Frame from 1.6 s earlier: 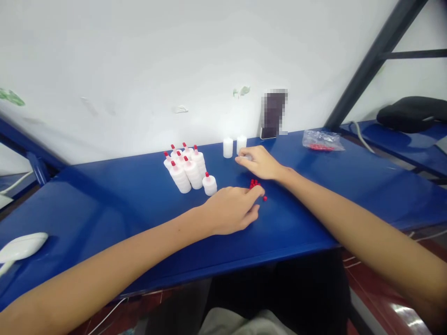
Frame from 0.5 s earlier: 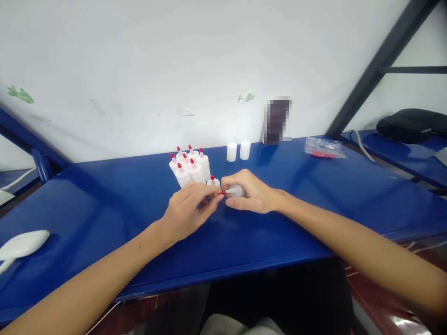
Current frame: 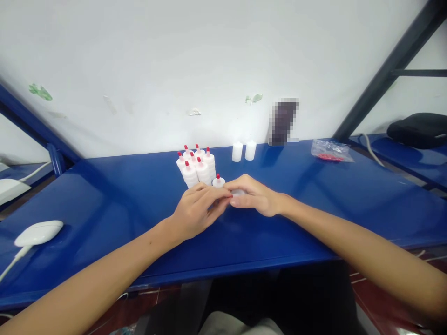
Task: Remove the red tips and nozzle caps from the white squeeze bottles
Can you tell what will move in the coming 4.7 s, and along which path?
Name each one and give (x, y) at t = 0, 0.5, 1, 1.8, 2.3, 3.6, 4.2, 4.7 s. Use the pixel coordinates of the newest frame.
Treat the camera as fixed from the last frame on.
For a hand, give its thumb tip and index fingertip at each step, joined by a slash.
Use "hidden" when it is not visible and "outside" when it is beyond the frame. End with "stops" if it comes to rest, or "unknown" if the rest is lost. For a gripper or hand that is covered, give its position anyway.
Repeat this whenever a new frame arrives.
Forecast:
white nozzle cap with red tip: (237, 195) (240, 195) (219, 172) (218, 175) (215, 174) (215, 174) hidden hidden
white nozzle cap with red tip: hidden hidden hidden (259, 170) (246, 186) (235, 153) (214, 168) (215, 165)
left hand: (227, 199)/(231, 198) (227, 202)/(235, 199) (217, 175)/(213, 174) (219, 173)/(219, 161) (230, 201)/(238, 191) (232, 227)/(217, 236) (220, 217)/(222, 223) (223, 209)/(228, 209)
right hand: (227, 202)/(236, 207) (230, 202)/(242, 206) (245, 184)/(240, 183) (242, 182)/(243, 181) (228, 198)/(235, 200) (229, 153)/(229, 151) (208, 167)/(208, 165) (255, 139)/(266, 132)

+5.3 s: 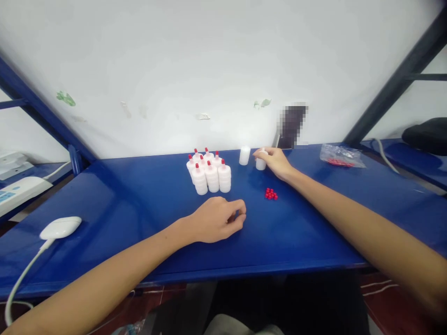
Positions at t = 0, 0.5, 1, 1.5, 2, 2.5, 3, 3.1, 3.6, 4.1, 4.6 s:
stack of white nozzle caps: (261, 160) (264, 159) (267, 157) (267, 156) (265, 158) (258, 166) (234, 199) (235, 197) (237, 202) stops
left hand: (243, 218)/(236, 225) (268, 196)/(264, 198) (269, 201)/(261, 192) (277, 199)/(263, 192) (264, 199)/(252, 199) (236, 199)/(221, 216) (223, 194)/(210, 208) (224, 196)/(211, 208) (227, 205)/(215, 213) (227, 206)/(217, 215) (228, 207)/(218, 216)
right hand: (255, 154)/(255, 157) (257, 156)/(256, 161) (258, 155)/(258, 160) (258, 155)/(258, 160) (257, 157)/(257, 162) (249, 168)/(245, 164) (222, 207)/(235, 203) (222, 210)/(234, 203) (221, 209)/(237, 210) (221, 212)/(242, 213) (223, 212)/(240, 213)

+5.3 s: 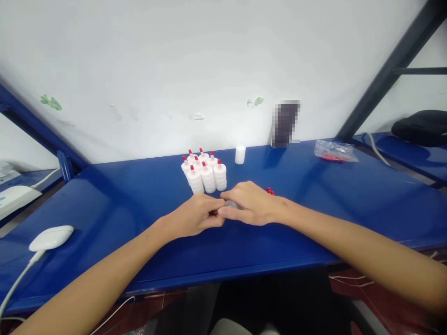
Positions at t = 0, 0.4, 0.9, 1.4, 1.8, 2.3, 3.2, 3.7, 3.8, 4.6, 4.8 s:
stack of white nozzle caps: (231, 205) (230, 207) (229, 211) (228, 208) (227, 205) (227, 203) (230, 209) (231, 212) (232, 213) (225, 194) (227, 203)
white nozzle cap with red tip: hidden hidden hidden hidden hidden hidden hidden hidden hidden (207, 179) (201, 191)
left hand: (221, 212)/(209, 220) (204, 202)/(181, 203) (226, 215)/(208, 215) (229, 218)/(214, 221) (204, 193)/(182, 204) (209, 198)/(186, 200) (232, 221)/(213, 217) (228, 220)/(225, 214) (224, 211)/(224, 209) (204, 192)/(208, 185) (221, 212)/(217, 202)
right hand: (217, 211)/(235, 212) (221, 198)/(228, 206) (220, 200)/(232, 218) (217, 218)/(239, 219) (222, 189)/(220, 200) (219, 194)/(222, 200) (217, 212)/(226, 224) (216, 216)/(231, 224) (218, 206)/(228, 218) (217, 200)/(209, 197) (226, 209)/(229, 214)

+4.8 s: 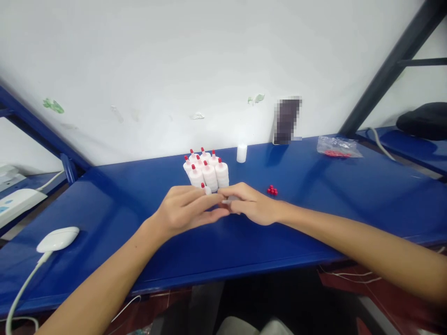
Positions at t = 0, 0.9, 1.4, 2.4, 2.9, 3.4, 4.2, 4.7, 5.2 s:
left hand: (224, 211)/(221, 200) (252, 251)/(230, 220) (225, 204)/(243, 199) (210, 186)/(203, 188) (264, 197)/(264, 189) (266, 191)/(268, 192) (222, 211)/(223, 208) (224, 211)/(227, 210) (214, 207)/(214, 205)
right hand: (229, 208)/(232, 213) (218, 224)/(236, 234) (226, 205)/(233, 215) unknown

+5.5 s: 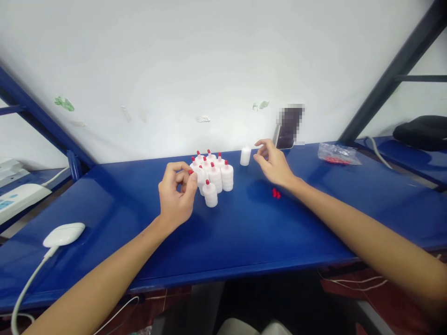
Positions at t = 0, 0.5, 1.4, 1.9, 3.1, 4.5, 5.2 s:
stack of white nozzle caps: (245, 156) (245, 155) (263, 159) (265, 159) (254, 177) (241, 201) (249, 202)
white nozzle cap with red tip: (199, 177) (212, 179) stops
left hand: (195, 175)/(191, 174) (207, 179)/(206, 179) (267, 224)/(253, 220) (287, 192)/(270, 197) (253, 227)/(230, 236) (237, 207)/(225, 219) (247, 222)/(229, 226)
right hand: (255, 156)/(254, 148) (247, 153)/(245, 144) (258, 159)/(253, 151) (260, 160)/(255, 155) (250, 174)/(250, 184) (231, 208)/(237, 209) (239, 216)/(239, 211)

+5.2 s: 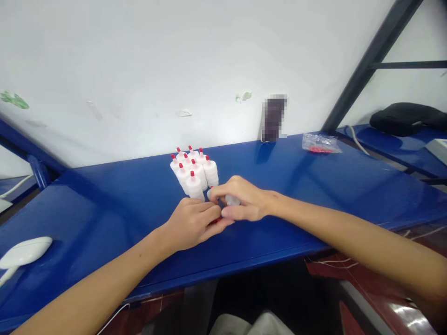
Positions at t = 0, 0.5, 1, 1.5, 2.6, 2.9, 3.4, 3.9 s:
white nozzle cap with red tip: hidden hidden hidden hidden (215, 183) (209, 188) (211, 184) (208, 193)
left hand: (230, 221)/(213, 226) (226, 214)/(208, 219) (223, 216)/(215, 217) (220, 206)/(202, 222) (228, 225)/(212, 236) (232, 233)/(214, 240) (232, 231)/(208, 238) (226, 227)/(207, 236)
right hand: (219, 216)/(222, 210) (209, 227)/(195, 199) (213, 222)/(190, 197) (221, 199)/(202, 186) (214, 192)/(213, 188) (213, 190)/(209, 188) (217, 186)/(212, 181) (212, 198)/(211, 190)

